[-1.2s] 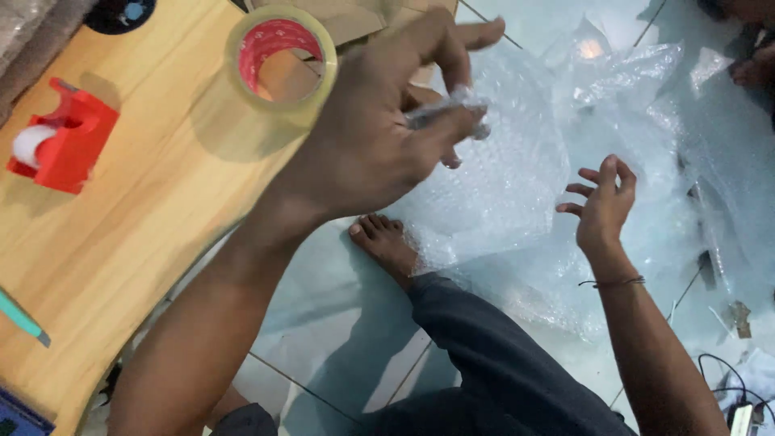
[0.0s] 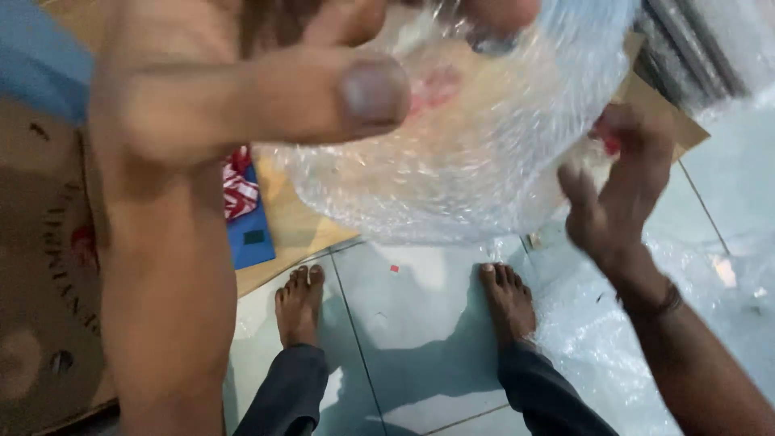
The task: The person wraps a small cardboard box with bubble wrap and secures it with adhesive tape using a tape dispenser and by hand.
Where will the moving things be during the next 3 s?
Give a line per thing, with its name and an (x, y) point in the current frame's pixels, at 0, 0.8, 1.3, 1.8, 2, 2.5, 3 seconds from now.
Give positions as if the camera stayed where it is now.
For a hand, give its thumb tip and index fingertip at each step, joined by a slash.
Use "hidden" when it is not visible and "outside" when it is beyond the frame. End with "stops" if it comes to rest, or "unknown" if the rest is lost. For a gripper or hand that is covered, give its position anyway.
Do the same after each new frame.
clear bubble wrap sheet: (454, 133) (375, 129) (382, 127) (389, 125) (388, 125) (399, 132) (405, 132)
red tape dispenser: (430, 91) (430, 91) (438, 92) (500, 47) (522, 43) (540, 70) (539, 65)
left hand: (387, 75)/(370, 53) outside unknown
right hand: (566, 165)/(604, 116) (540, 35)/(501, 56) (507, 68)/(510, 28) (548, 58)/(544, 21) (547, 62)/(563, 23) (570, 81)/(575, 29) (424, 190)/(428, 149)

